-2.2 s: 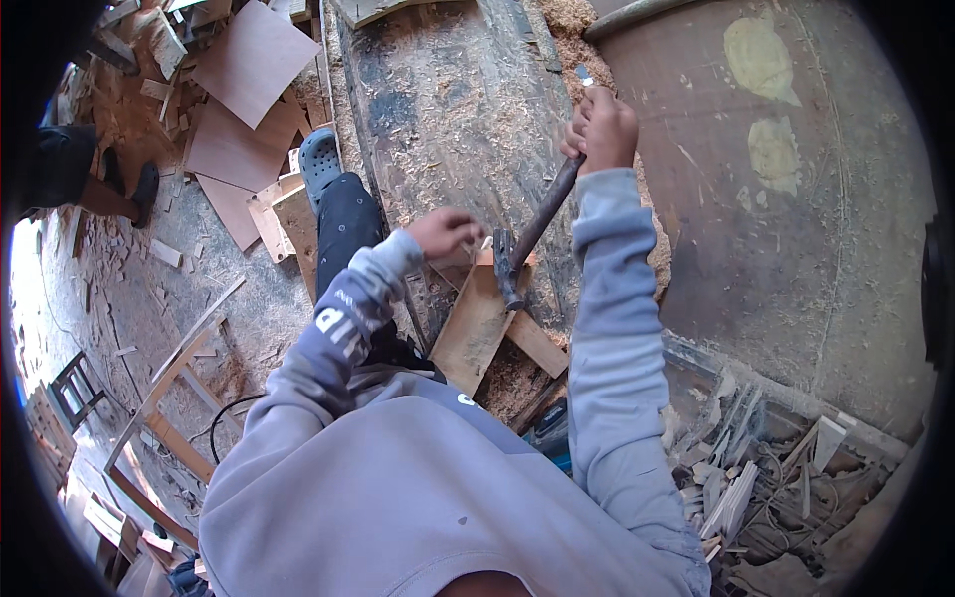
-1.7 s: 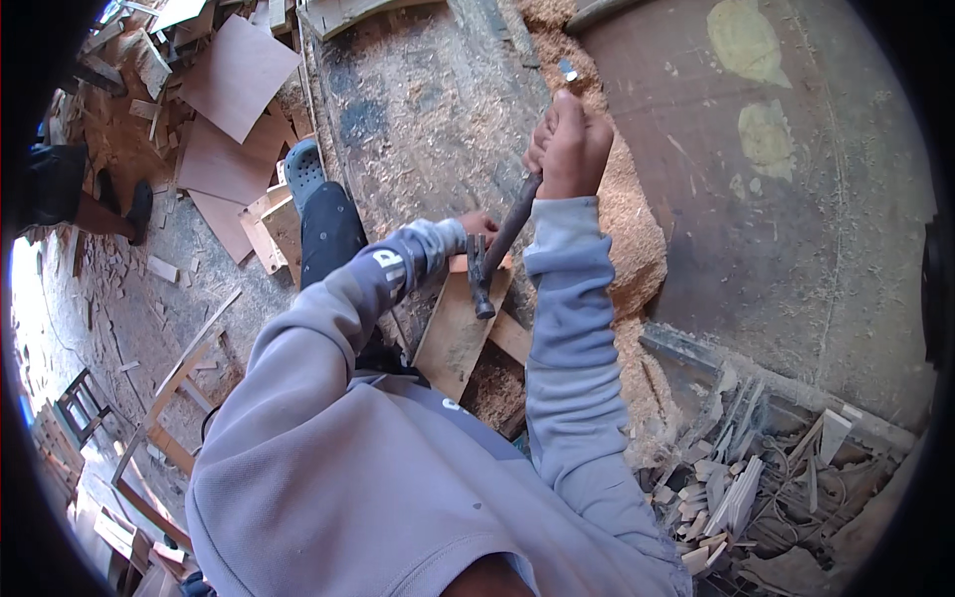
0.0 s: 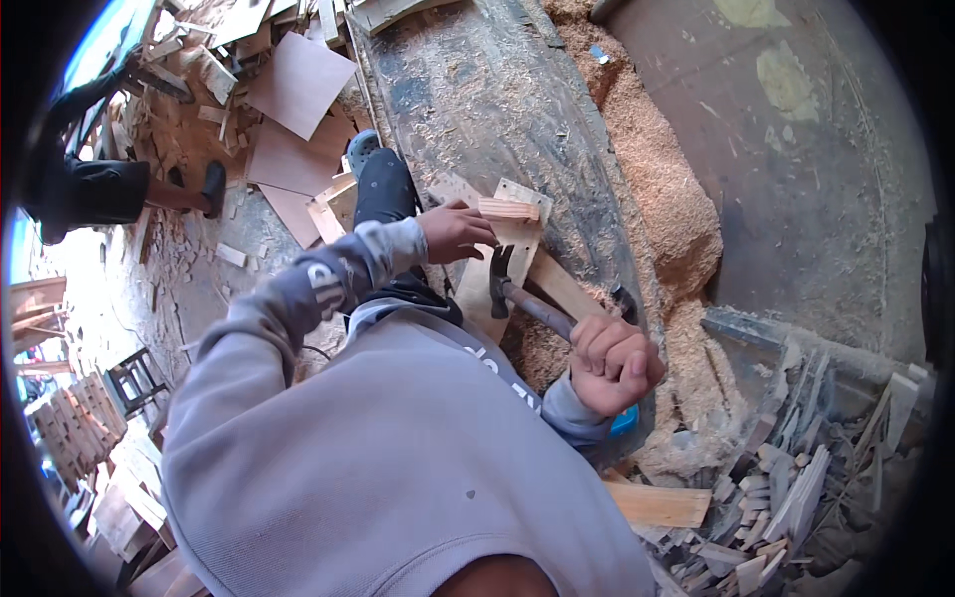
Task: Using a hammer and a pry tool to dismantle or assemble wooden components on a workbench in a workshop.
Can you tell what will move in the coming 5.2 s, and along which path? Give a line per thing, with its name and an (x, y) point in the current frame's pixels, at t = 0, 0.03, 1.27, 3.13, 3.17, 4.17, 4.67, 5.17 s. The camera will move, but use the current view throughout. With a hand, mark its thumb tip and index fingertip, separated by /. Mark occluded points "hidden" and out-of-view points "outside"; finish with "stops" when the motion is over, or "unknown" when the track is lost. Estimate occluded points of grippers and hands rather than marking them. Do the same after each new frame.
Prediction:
claw hammer with metal handle: (537, 307) (533, 315) (624, 356) (618, 357) (618, 357) (538, 432) (572, 407) (660, 245)
wide pale wooden board: (497, 264) (497, 264) (497, 264) (497, 264) (497, 264) (613, 210) (622, 196) (629, 192)
small reddish wooden block: (509, 210) (509, 210) (524, 204) (528, 188) (530, 190) (521, 182) stops
left hand: (477, 252)/(496, 249) (474, 259)/(486, 254) (514, 229)/(530, 194) (524, 178)/(523, 147) (525, 176)/(521, 143) (573, 209)/(585, 177) (591, 195)/(587, 168) (598, 201)/(593, 168)
right hand: (638, 350)/(610, 369) (635, 359)/(606, 377) (620, 359)/(603, 387) (625, 360)/(602, 382) (625, 359)/(603, 381) (545, 464)/(537, 458) (559, 439)/(549, 450) (634, 256)/(621, 265)

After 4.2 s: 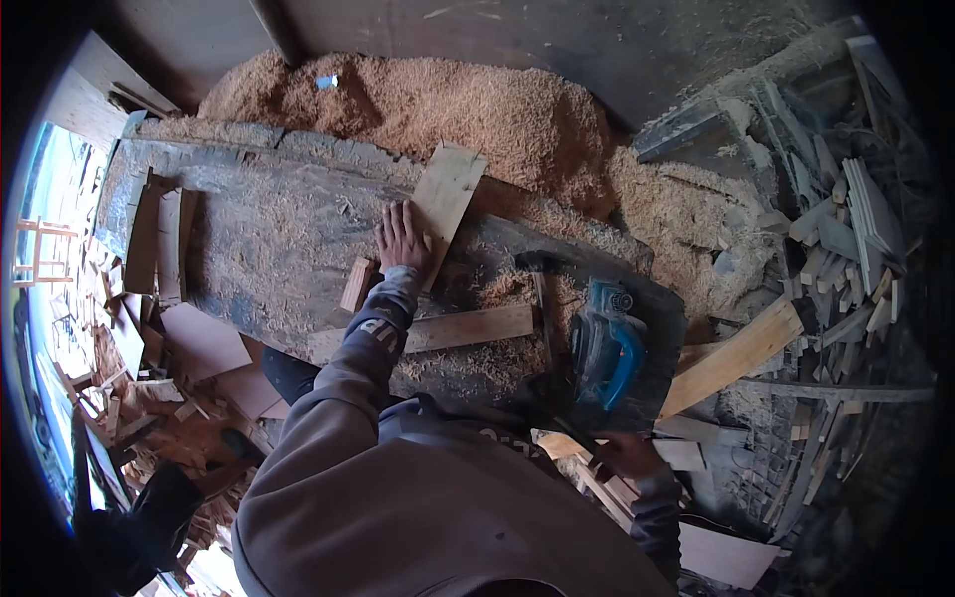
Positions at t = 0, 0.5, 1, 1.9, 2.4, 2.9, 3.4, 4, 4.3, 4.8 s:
claw hammer with metal handle: (569, 428) (578, 383) (503, 191) (481, 204) (471, 169) (519, 151) (478, 189) (495, 145) (511, 132) (526, 151)
wide pale wooden board: (439, 212) (434, 196) (435, 191) (432, 189) stops
left hand: (424, 233)/(403, 201) (423, 208)/(398, 192) stops
right hand: (594, 449)/(587, 446) (588, 422)/(591, 432) (490, 232)/(492, 246) (486, 219)/(496, 228) (474, 220)/(489, 225) (496, 206)/(502, 220) (484, 211)/(504, 226) (501, 199)/(510, 200) (516, 186)/(528, 193) (518, 189)/(524, 191)

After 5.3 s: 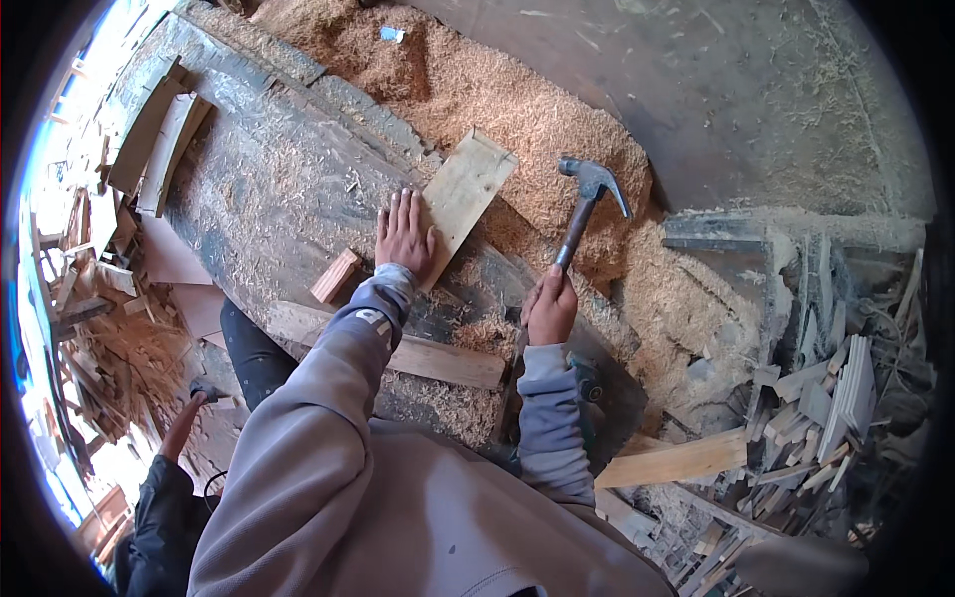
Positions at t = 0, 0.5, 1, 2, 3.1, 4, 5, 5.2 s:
claw hammer with metal handle: (576, 224) (541, 233) (587, 219) (610, 216) (577, 190) (576, 174) (621, 82) (547, 170)
left hand: (431, 229)/(412, 193) (467, 251)/(439, 189) (455, 259)/(444, 205) (450, 263)/(442, 205) (452, 261)/(440, 202) stops
right hand: (553, 269)/(536, 285) (528, 273)/(515, 293) (565, 266)/(546, 285) (582, 253)/(566, 269) (570, 240)/(565, 260) (559, 234)/(553, 248) (599, 152)/(587, 184) (561, 195)/(560, 224)

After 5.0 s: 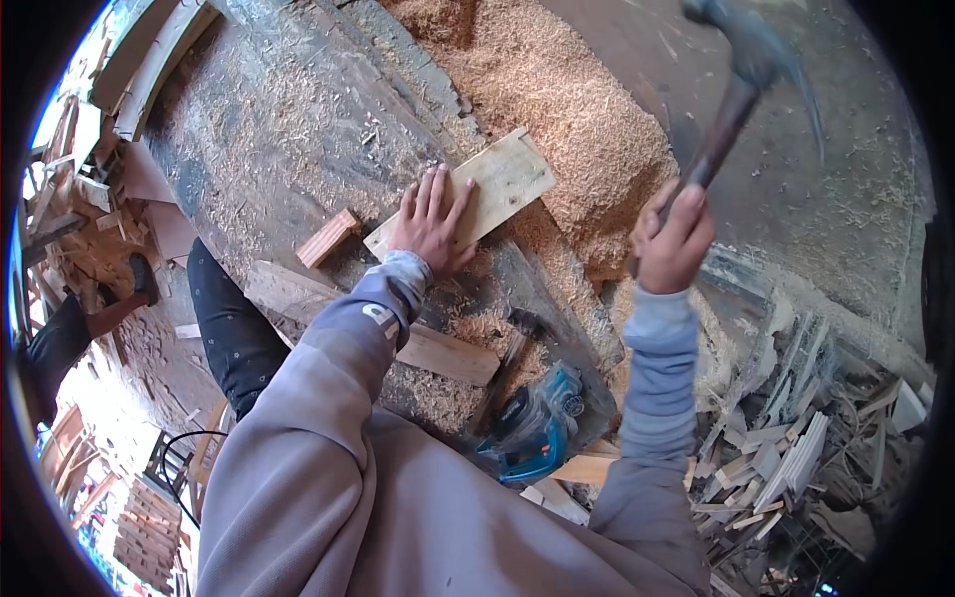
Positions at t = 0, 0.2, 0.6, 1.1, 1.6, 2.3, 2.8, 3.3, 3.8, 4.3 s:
claw hammer with metal handle: (724, 131) (598, 178) (558, 186) (573, 168) (561, 189) (477, 410) (485, 416) (499, 451) (469, 439) (428, 475)
wide pale wooden board: (475, 199) (473, 194) (480, 194) (484, 197) (479, 201) (441, 219) (363, 350) (370, 343) stops
small reddish wooden block: (328, 237) (328, 237) (328, 237) (328, 237) (328, 237) (328, 237) (328, 237) (328, 237) (345, 209) (357, 330)
left hand: (471, 245)/(470, 178) (471, 247)/(470, 179) (467, 247)/(465, 179) (465, 247)/(465, 179) (467, 242)/(467, 175) (444, 173)/(442, 159) (358, 306)/(333, 277) (355, 301)/(342, 284) (353, 216)/(334, 188) (346, 317)/(353, 303)
right hand: (674, 195)/(646, 219) (606, 210)/(593, 239) (566, 209)/(559, 230) (577, 202)/(580, 225) (554, 231)/(539, 253) (461, 433)/(450, 435) (479, 437)/(484, 424) (521, 468)/(514, 445) (493, 457)/(484, 441) (448, 454)/(453, 452)

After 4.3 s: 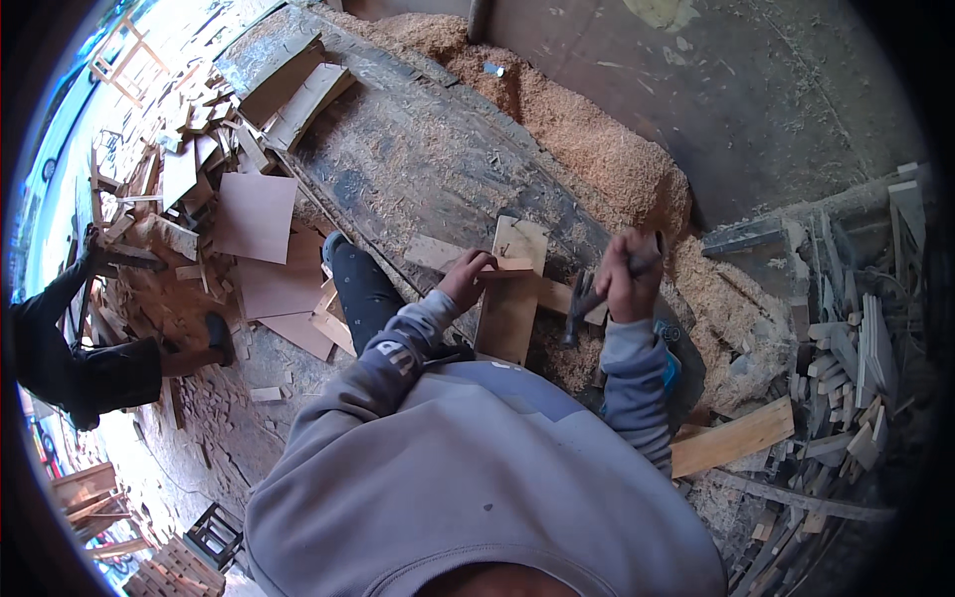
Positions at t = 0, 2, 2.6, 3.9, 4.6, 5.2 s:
claw hammer with metal handle: (600, 290) (495, 208) (488, 204) (498, 213) (507, 222) (493, 211)
wide pale wooden board: (510, 293) (512, 316) (505, 314) (502, 297) (519, 309) (522, 311)
small reddish wooden block: (506, 269) (483, 260) stops
left hand: (485, 282)/(494, 264) (527, 222)/(520, 226) (511, 224)/(503, 228) (490, 192)/(490, 202) (547, 205)/(540, 216) (547, 206)/(540, 217)
right hand: (613, 236)/(612, 257) (477, 122)/(488, 144) (492, 128)/(497, 159) (478, 124)/(487, 134) (491, 134)/(499, 143) (474, 125)/(482, 135)

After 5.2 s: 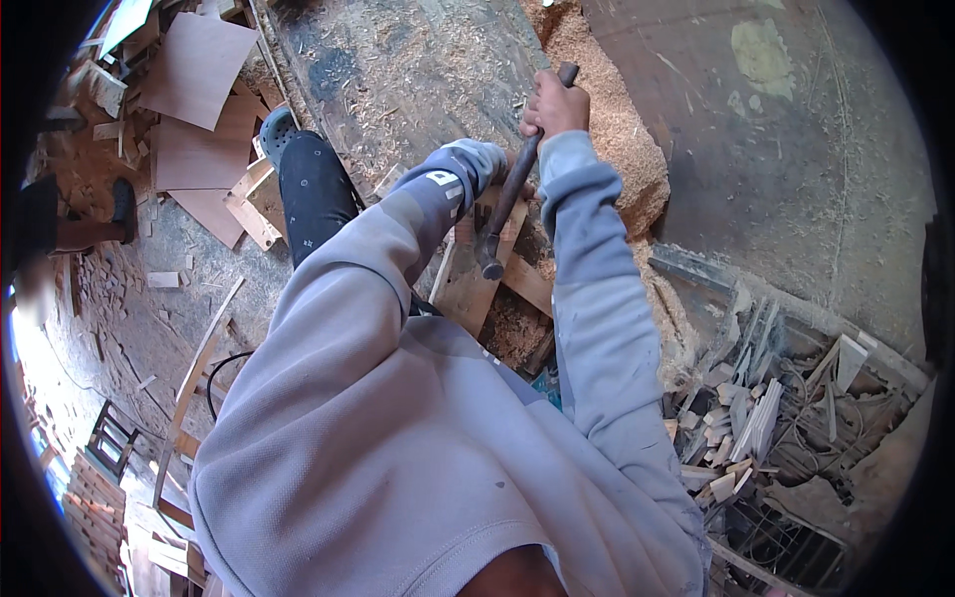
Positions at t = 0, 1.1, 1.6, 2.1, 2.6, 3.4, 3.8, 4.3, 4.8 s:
claw hammer with metal handle: (513, 182) (515, 113) (446, 124) (484, 250) (473, 115) (509, 245) (496, 102) (487, 210) (540, 245)
wide pale wooden board: (475, 269) (449, 299) (464, 228) (474, 252) (492, 207) (518, 252) (522, 211) (531, 230) (549, 235)
left hand: (547, 175)/(531, 178) (480, 160)/(462, 160) (456, 163)/(437, 165) (456, 164)/(434, 166) (479, 169)/(451, 172) (486, 174)/(445, 172) (491, 174)/(448, 174) (501, 174)/(461, 175) (488, 174)/(446, 174)
right hand: (539, 72)/(546, 91) (496, 102)/(486, 125) (438, 124)/(433, 126) (413, 225)/(419, 194) (457, 113)/(456, 122) (443, 232)/(454, 195) (491, 99)/(480, 113) (468, 204)/(480, 195) (481, 280)/(492, 253)

